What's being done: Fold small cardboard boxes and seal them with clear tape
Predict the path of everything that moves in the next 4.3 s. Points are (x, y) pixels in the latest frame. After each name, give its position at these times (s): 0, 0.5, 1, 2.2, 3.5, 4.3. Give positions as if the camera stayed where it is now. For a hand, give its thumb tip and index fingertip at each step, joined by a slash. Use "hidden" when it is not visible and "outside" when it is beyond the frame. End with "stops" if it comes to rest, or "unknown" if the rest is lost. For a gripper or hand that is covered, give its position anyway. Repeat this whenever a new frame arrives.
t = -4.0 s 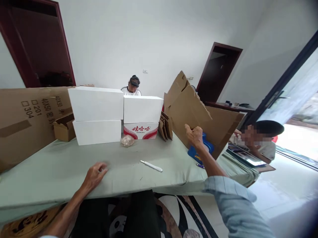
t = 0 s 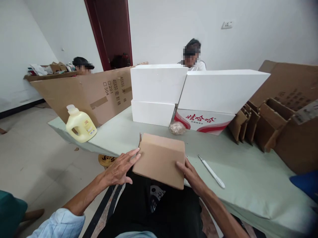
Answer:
small brown cardboard box: (160, 159) (158, 163) (156, 152) (156, 157) stops
white craft knife: (212, 172) (212, 172) hidden (166, 149) (175, 151) hidden
left hand: (131, 180)/(139, 153) (138, 165)/(142, 144) (142, 155)/(143, 140) (139, 169)/(140, 156) (138, 167)/(142, 154) (138, 167)/(146, 148)
right hand: (176, 161)/(174, 153) (178, 152)/(169, 165) (187, 158)/(190, 162) (174, 149)/(174, 156) (187, 149)/(189, 156) (183, 151)/(178, 147)

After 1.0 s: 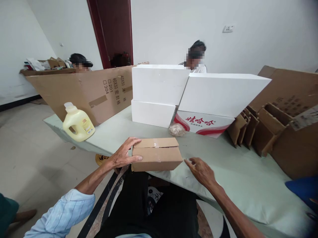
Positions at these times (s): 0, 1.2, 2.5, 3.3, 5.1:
small brown cardboard box: (156, 154) (156, 160) (156, 159) (156, 159) (148, 153)
white craft knife: hidden (167, 152) (176, 154) hidden (193, 152)
left hand: (141, 157)/(142, 141) (138, 171)/(139, 158) (137, 169)/(141, 156) (137, 169)/(146, 150) (130, 158)/(142, 145)
right hand: (186, 160)/(188, 164) (175, 152)/(174, 159) (188, 152)/(189, 159) (184, 154)/(179, 150) (191, 124)/(190, 129)

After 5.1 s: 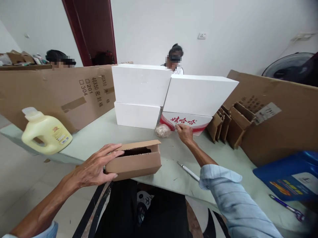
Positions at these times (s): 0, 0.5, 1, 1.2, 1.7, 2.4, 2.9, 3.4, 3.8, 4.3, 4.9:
small brown cardboard box: (133, 161) (136, 158) (135, 158) (135, 158) (137, 156) (140, 157) (140, 157) (140, 157) (140, 157) (142, 162) (142, 162)
scrap of clear tape: hidden hidden hidden hidden (168, 127) (152, 127) (153, 127) (151, 130) (151, 133) hidden hidden
left hand: (113, 169)/(125, 152) (115, 167)/(126, 153) (115, 169)/(125, 154) (115, 169)/(126, 154) (123, 163)/(132, 146) (156, 135)/(153, 132) (155, 131)/(154, 132) (151, 133)/(150, 136) (150, 135)/(149, 138) (149, 152)/(149, 154) (148, 153)/(149, 154)
right hand: (175, 124)/(175, 129) (167, 128)/(166, 130) (163, 131)/(165, 131) (170, 125)/(169, 129) (170, 120)/(168, 126) (155, 121)/(150, 125) (152, 124)/(149, 128) (151, 129)/(149, 130) (154, 130)/(154, 134) (167, 124)/(166, 127) (163, 130)/(162, 132)

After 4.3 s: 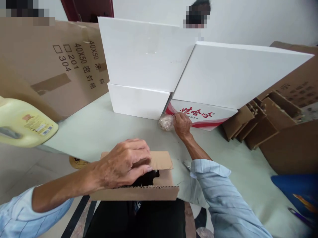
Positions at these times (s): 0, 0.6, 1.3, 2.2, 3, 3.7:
small brown cardboard box: (139, 177) (140, 177) (135, 180) (133, 194) (136, 195) (145, 192)
left hand: (150, 164)/(151, 166) (149, 164)/(150, 166) (109, 169)/(120, 159) (109, 178)/(123, 169) (91, 207)/(98, 173) (116, 170)/(92, 153)
right hand: (175, 116)/(173, 118) (169, 123)/(168, 124) (168, 121)/(168, 119) (163, 200)/(151, 196) (171, 219)/(182, 190) (173, 226)/(187, 179)

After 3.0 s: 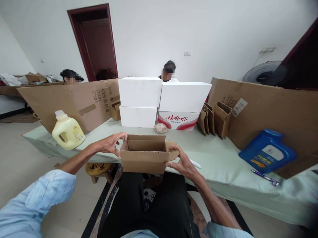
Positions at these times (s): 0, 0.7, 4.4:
left hand: (123, 157)/(125, 142) (133, 143)/(120, 136) (133, 148)/(134, 148)

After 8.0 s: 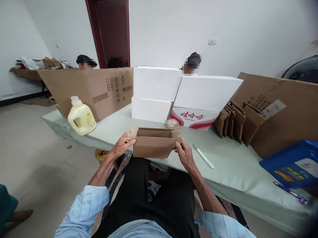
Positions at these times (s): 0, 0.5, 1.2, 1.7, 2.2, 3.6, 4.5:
small brown cardboard box: (154, 142) (155, 143) (158, 144) (162, 148) (161, 153) (157, 144) (155, 144)
white craft knife: (204, 157) (204, 157) (204, 157) (204, 157) (204, 157) (173, 141) (168, 142)
left hand: (135, 141)/(132, 147) (134, 148)/(134, 148) (137, 154)/(137, 130) (139, 160)/(146, 141) (138, 162)/(145, 137) (142, 154)/(144, 133) (142, 156)/(145, 134)
right hand: (175, 141)/(172, 144) (164, 154)/(164, 143) (171, 149)/(171, 139) (177, 145)/(171, 150) (182, 146)/(171, 154) (181, 144)/(177, 143) (172, 139)/(175, 145)

